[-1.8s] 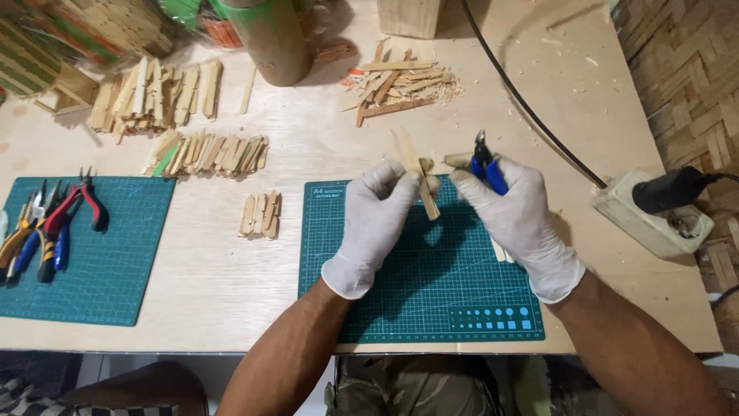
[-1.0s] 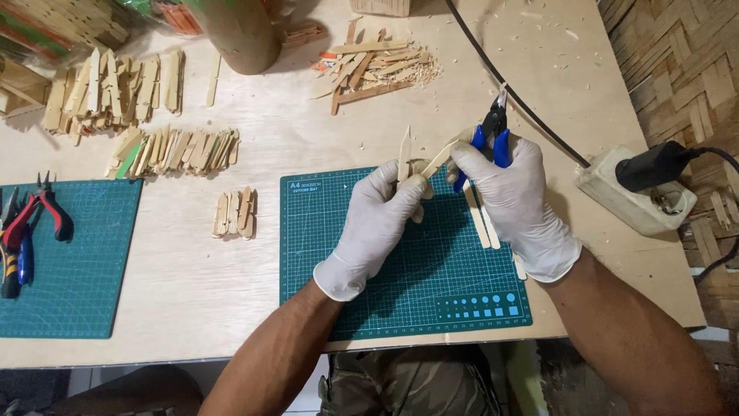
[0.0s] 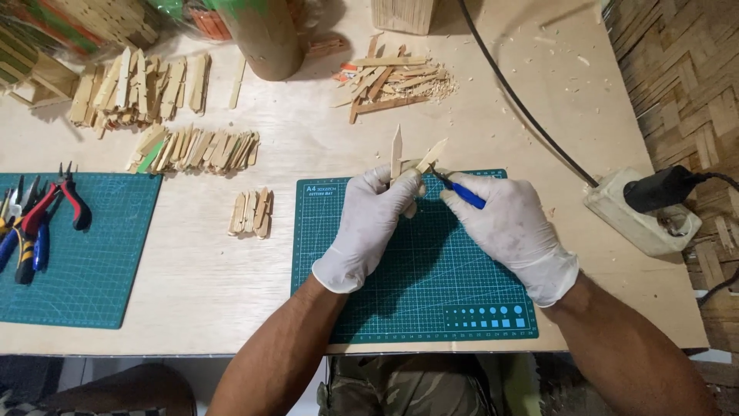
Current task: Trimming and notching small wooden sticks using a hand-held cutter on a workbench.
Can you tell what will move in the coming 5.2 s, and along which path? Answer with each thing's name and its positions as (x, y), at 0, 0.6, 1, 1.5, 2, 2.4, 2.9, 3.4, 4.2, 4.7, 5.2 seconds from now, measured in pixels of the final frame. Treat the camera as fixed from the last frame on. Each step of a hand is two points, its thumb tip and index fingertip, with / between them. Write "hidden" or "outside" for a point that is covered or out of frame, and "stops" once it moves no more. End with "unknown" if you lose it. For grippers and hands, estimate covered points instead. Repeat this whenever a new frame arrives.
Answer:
blue-handled flush cutter: (458, 190) (457, 191) (455, 190) (455, 190) (455, 189) (456, 191) (456, 192) (452, 188) (479, 169) (480, 172) (503, 150)
pointed notched tan wooden stick: (396, 163) (395, 163) (394, 164) (394, 163) (393, 166) (392, 165) (393, 167) (384, 162) (412, 176) (391, 166) (415, 176)
pointed pale wooden stick: (427, 161) (427, 160) (426, 161) (428, 159) (428, 159) (429, 162) (430, 163) (418, 154) (450, 167) (426, 159) (450, 171)
left hand: (427, 172)/(427, 187) (423, 177)/(424, 188) (426, 172)/(428, 185) (425, 172)/(425, 186) (424, 173)/(423, 181) (426, 175)/(427, 175) (427, 178)/(425, 186) (417, 169)/(415, 177) (446, 183)/(442, 176) (423, 172)/(427, 166) (441, 181)/(449, 183)
right hand: (442, 188)/(442, 171) (440, 188)/(439, 174) (441, 190)/(441, 179) (439, 184)/(442, 178) (443, 184)/(447, 180) (441, 189)/(450, 190) (439, 190)/(452, 190) (433, 183)/(442, 179) (438, 176)/(449, 181) (442, 182)/(454, 191) (462, 165)/(471, 161)

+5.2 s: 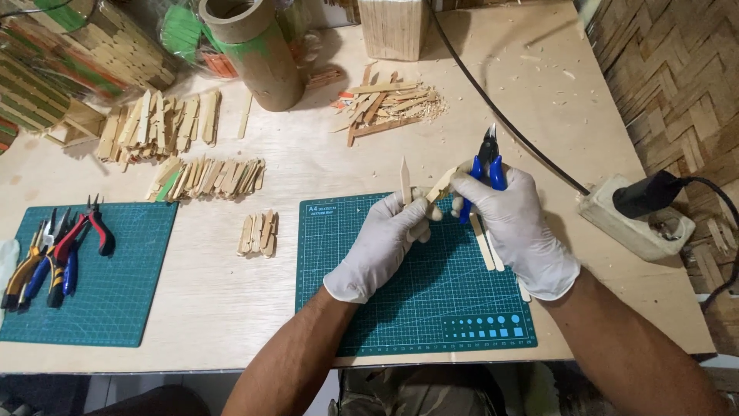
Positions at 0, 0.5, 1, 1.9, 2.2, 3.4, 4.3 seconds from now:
pointed notched tan wooden stick: (406, 193) (422, 211) (430, 228) (438, 207) (437, 220) (433, 204) (438, 209)
pointed pale wooden stick: (439, 187) (441, 210) (435, 218) (442, 203) (442, 213) (453, 214) (460, 215)
left hand: (431, 197)/(439, 199) (411, 182)/(466, 208) (437, 202)/(465, 215) (445, 218)/(445, 211) (440, 221)/(459, 213) (442, 215)/(453, 205) (439, 222)/(454, 208)
right hand: (450, 180)/(458, 177) (456, 178)/(464, 174) (445, 190)/(450, 183) (439, 184)/(446, 179) (452, 174)/(457, 171) (448, 190)/(455, 171) (457, 167)/(464, 167)

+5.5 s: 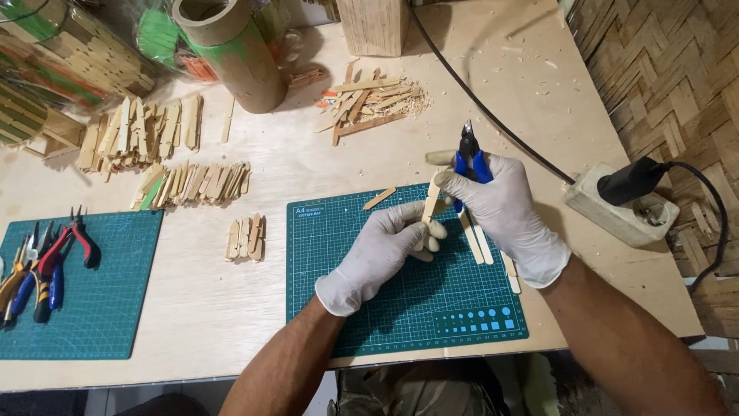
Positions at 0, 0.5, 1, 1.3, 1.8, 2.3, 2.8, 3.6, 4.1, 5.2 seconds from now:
blue-handled flush cutter: (470, 158) (477, 153) (490, 145) (500, 142) (497, 144) (476, 154) (446, 178) (436, 198) (437, 202) (432, 202)
pointed notched tan wooden stick: (431, 202) (427, 198) (399, 184) (374, 175) (360, 178) (341, 179) (360, 187) (366, 195) stops
pointed pale wooden stick: (432, 199) (430, 194) (428, 194) (426, 176) (418, 173) (400, 176) (385, 176) (404, 166) stops
left hand: (430, 229)/(446, 207) (428, 219)/(436, 202) (408, 199)/(413, 194) (391, 193)/(393, 176) (398, 184)/(397, 171) (382, 173)/(379, 174) (403, 189)/(398, 184) (398, 190)/(402, 185) (403, 193)/(403, 186) (403, 196)/(403, 190)
right hand: (422, 173)/(433, 167) (433, 169)/(442, 168) (438, 158)/(449, 154) (448, 158)/(459, 152) (448, 159)/(456, 158) (429, 176)/(438, 174) (408, 196)/(416, 191) (420, 199)/(420, 189) (421, 203)/(422, 190) (414, 198)/(421, 193)

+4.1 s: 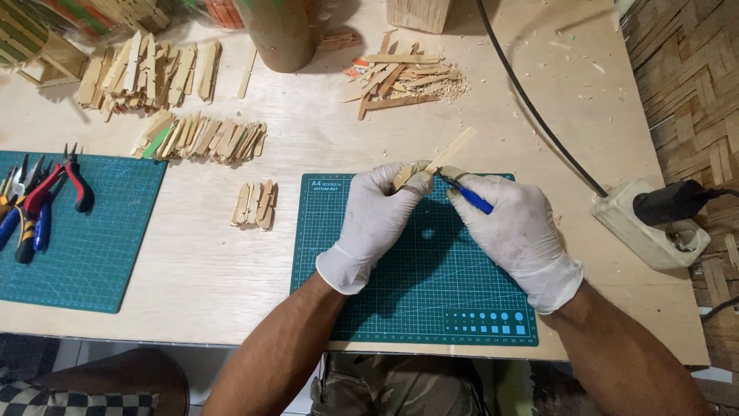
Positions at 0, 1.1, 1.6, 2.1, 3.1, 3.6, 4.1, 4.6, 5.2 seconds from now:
blue-handled flush cutter: (468, 194) (463, 194) (460, 195) (456, 195) (487, 169) (535, 143) (529, 149) (533, 176) (467, 200)
pointed notched tan wooden stick: (402, 178) (400, 178) (400, 177) (396, 176) (399, 172) (424, 174) (439, 176) (421, 171) (405, 160)
pointed pale wooden stick: (446, 154) (443, 154) (441, 154) (442, 152) (445, 151) (467, 174) (457, 191) (458, 145) (431, 176)
left hand: (435, 180)/(436, 172) (435, 182)/(437, 176) (435, 179)/(437, 180) (436, 181)/(436, 189) (443, 180)/(440, 170) (455, 180)/(452, 166) (439, 185)/(457, 177) (405, 155)/(444, 158) (432, 174)/(434, 155)
right hand: (452, 193)/(453, 179) (445, 187)/(452, 182) (448, 187)/(456, 187) (450, 194)/(457, 187) (449, 177)/(455, 171) (489, 153)/(498, 148) (476, 155)/(486, 147) (475, 173)/(494, 163) (433, 204)/(436, 189)

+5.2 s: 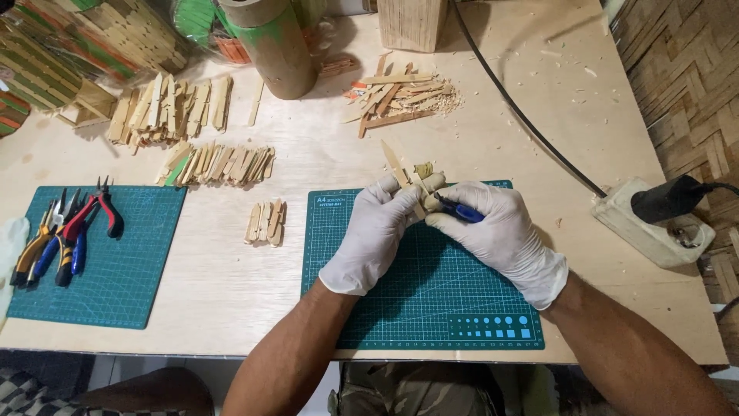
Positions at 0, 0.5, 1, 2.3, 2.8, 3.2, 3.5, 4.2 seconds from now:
blue-handled flush cutter: (460, 209) (486, 178) (488, 175) (506, 159) (511, 155) (515, 155) (508, 155) (524, 152)
pointed notched tan wooden stick: (400, 174) (412, 181) (444, 190) (444, 195) (443, 197) (445, 198) (445, 199) (439, 194)
pointed pale wooden stick: (425, 188) (429, 173) (458, 177) (464, 188) (465, 189) (463, 202) (460, 199) (466, 186)
left hand: (425, 186)/(427, 167) (430, 195)/(437, 190) (437, 214)/(456, 208) (462, 218)/(455, 206) (461, 220)/(456, 206) (465, 219)/(464, 205) (464, 223)/(462, 208) (462, 210)/(458, 205)
right hand: (428, 215)/(429, 200) (445, 184)/(451, 171) (434, 188)/(454, 176) (461, 169)/(471, 164) (463, 162)/(470, 152) (465, 166)/(478, 160) (464, 165)/(471, 162) (473, 162)/(483, 156)

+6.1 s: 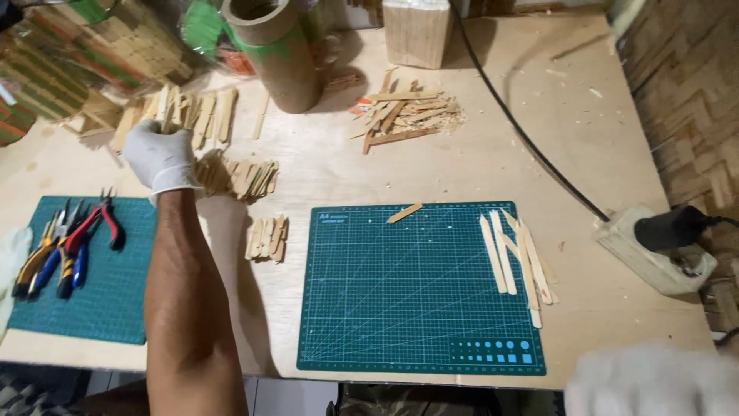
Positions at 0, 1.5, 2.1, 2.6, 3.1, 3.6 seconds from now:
blue-handled flush cutter: hidden (525, 216) (490, 212) (501, 203) (497, 214) (495, 222)
pointed notched tan wooden stick: hidden (414, 207) (421, 213) (441, 227) (447, 229) (449, 234)
pointed pale wooden stick: (493, 254) (493, 254) (493, 254) (486, 254) (459, 236) (455, 235)
left hand: (181, 137)/(177, 144) (421, 202)/(428, 191) (431, 215)/(433, 211) (453, 229)/(452, 213) (453, 231)/(454, 210) (447, 235)/(457, 221)
right hand: (703, 334)/(730, 330) (512, 253)/(527, 251) (482, 235)/(489, 226) (479, 227)/(490, 242) (463, 216)/(466, 204) (460, 220)/(466, 209)

